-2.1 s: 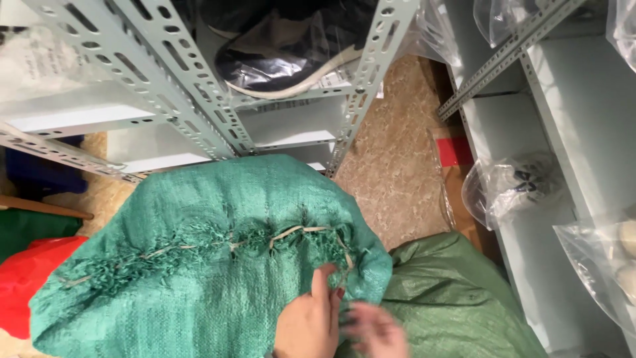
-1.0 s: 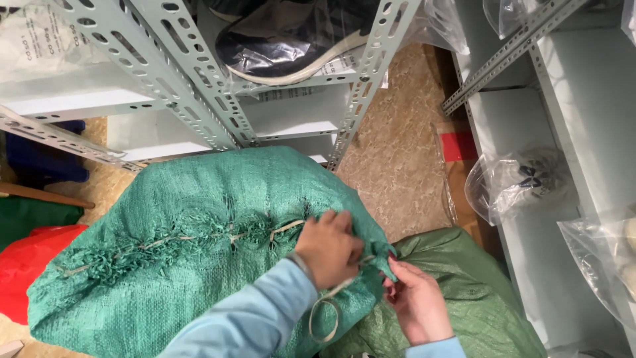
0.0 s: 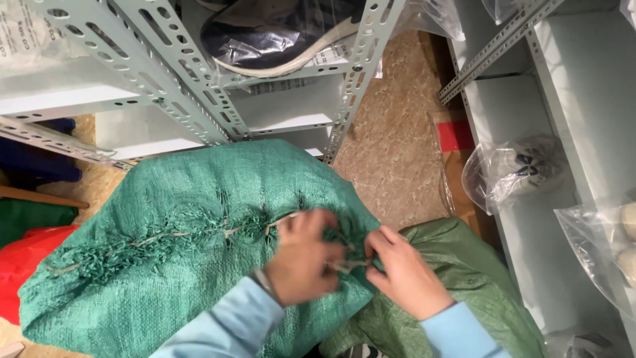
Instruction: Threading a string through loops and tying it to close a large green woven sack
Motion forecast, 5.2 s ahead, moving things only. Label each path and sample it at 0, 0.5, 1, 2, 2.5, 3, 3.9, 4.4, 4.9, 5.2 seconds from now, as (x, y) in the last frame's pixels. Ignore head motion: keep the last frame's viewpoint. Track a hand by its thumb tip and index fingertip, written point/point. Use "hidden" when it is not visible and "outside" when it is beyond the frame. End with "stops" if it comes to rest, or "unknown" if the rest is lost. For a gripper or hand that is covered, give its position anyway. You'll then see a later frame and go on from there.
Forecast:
large green woven sack: (202, 249) (201, 246) (214, 251) (204, 248) (207, 248) (206, 244) (206, 247) (212, 249) stops
beige flat string: (338, 261) (336, 216) (301, 232) (326, 223) (332, 224) (313, 215) (355, 247) (344, 232) (357, 235) (350, 228)
left hand: (337, 271)/(332, 261) (316, 189)/(326, 209) (206, 296)/(207, 288) (361, 264)/(355, 264) (349, 268)/(347, 270) (368, 243)/(368, 228) (359, 266)/(332, 264) (322, 332)/(328, 329) (359, 241)/(360, 246) (343, 220)/(334, 210)
right hand: (369, 270)/(368, 257) (360, 245)/(344, 224) (366, 255)/(374, 231) (389, 234)/(390, 236) (375, 233)/(377, 249) (393, 224)/(391, 239) (407, 212)/(401, 225) (410, 207)/(408, 226) (417, 220)/(414, 233) (417, 220)/(416, 232)

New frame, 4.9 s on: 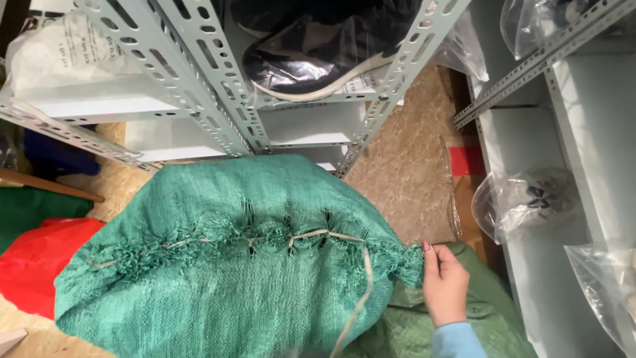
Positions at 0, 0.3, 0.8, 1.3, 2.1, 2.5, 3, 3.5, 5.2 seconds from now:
large green woven sack: (229, 261) (230, 258) (230, 261) (222, 261) (246, 257) (227, 266) (238, 257) stops
beige flat string: (366, 257) (356, 247) (339, 244) (324, 261) (244, 223) (306, 243) (326, 247) (319, 252) hidden
left hand: (378, 271)/(378, 275) (354, 242)/(346, 231) (342, 251)/(319, 233) (307, 282)/(304, 271) outside unknown
right hand: (425, 246)/(422, 259) (427, 248)/(425, 259) (408, 245)/(411, 247) (339, 259)/(350, 254) (391, 252)/(404, 254) (337, 271)/(343, 255) (341, 248)/(331, 238) (331, 257)/(331, 240) unknown

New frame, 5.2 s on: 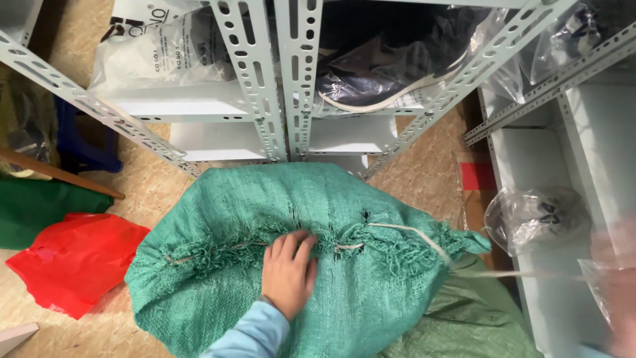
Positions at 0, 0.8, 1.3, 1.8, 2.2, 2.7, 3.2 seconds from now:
large green woven sack: (286, 261) (290, 267) (290, 265) (290, 264) (295, 263) (293, 250) (289, 240)
beige flat string: hidden (342, 250) (339, 254) (333, 256) (346, 256) (339, 241) (341, 207)
left hand: (316, 265)/(317, 240) (297, 249)/(295, 248) (331, 260)/(330, 244) (328, 261)/(329, 253) (340, 256)/(334, 252) (322, 238)/(323, 236) (320, 194)/(319, 186)

